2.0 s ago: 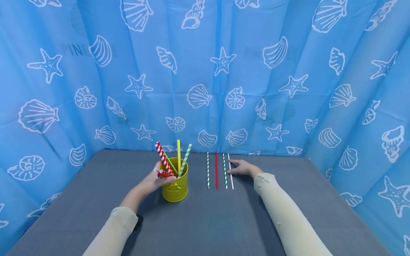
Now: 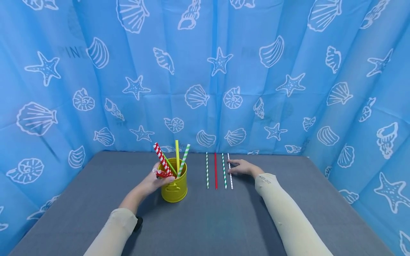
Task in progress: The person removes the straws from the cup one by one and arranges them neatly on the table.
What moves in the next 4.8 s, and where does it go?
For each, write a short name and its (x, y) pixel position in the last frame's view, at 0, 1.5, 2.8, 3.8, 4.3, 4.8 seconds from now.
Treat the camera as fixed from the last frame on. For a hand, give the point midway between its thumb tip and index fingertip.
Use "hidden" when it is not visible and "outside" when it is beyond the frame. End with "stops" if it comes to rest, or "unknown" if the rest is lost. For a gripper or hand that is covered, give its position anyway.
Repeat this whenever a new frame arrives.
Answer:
thin white patterned straw: (230, 171) (230, 170) (222, 171) stops
right hand: (232, 166) (232, 167) (220, 148) (171, 150) (166, 152) (168, 148)

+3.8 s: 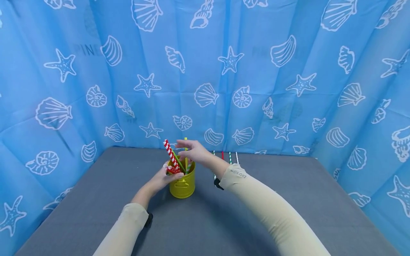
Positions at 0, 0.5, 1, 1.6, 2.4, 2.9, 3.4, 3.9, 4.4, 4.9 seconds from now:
thin lime green straw: (179, 162) (178, 161) (179, 156) (192, 146) (210, 143) (227, 150) (241, 155) (248, 163) (249, 168) (247, 172)
right hand: (181, 147) (176, 149) (178, 146) (194, 133) (217, 124) (231, 131) (245, 138) (250, 146) (250, 152) (248, 158)

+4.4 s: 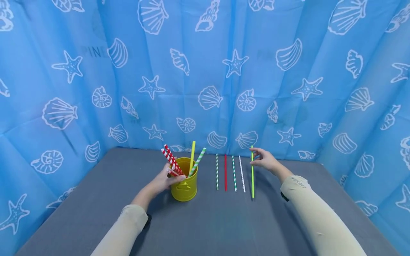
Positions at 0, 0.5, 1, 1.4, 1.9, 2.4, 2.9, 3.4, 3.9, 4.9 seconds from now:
right hand: (254, 156) (252, 161) (250, 165) (255, 174) (253, 176) (253, 175) (253, 174) (253, 172) (258, 164) (209, 165)

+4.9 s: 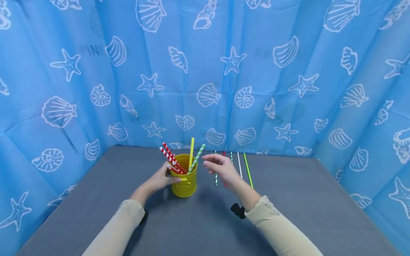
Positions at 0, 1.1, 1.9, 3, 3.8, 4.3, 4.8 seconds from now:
thin solid red straw: (177, 171) (178, 168) (188, 162) (212, 146) (241, 154) (252, 162) (256, 167)
right hand: (208, 161) (173, 168) (191, 161) (230, 131) (251, 136) (256, 143) (258, 148)

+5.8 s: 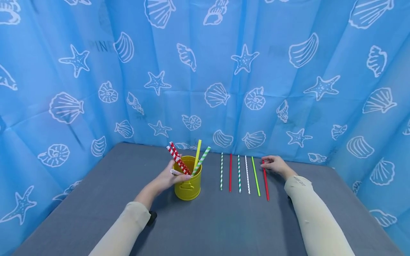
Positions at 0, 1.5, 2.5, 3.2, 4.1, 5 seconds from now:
right hand: (266, 163) (265, 177) (266, 173) (269, 171) (242, 154) (205, 151)

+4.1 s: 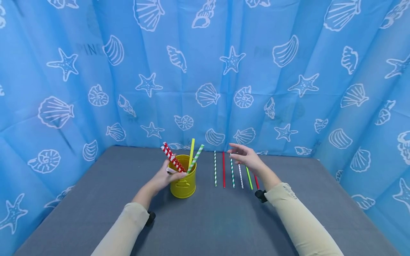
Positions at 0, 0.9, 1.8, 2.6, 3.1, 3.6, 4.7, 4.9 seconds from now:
thick yellow straw: (192, 155) (192, 155) (192, 156) (206, 147) (228, 151) (224, 180) (218, 216) (217, 219)
right hand: (234, 150) (199, 149) (197, 147) (222, 128) (243, 126) (228, 158) (218, 191) (218, 194)

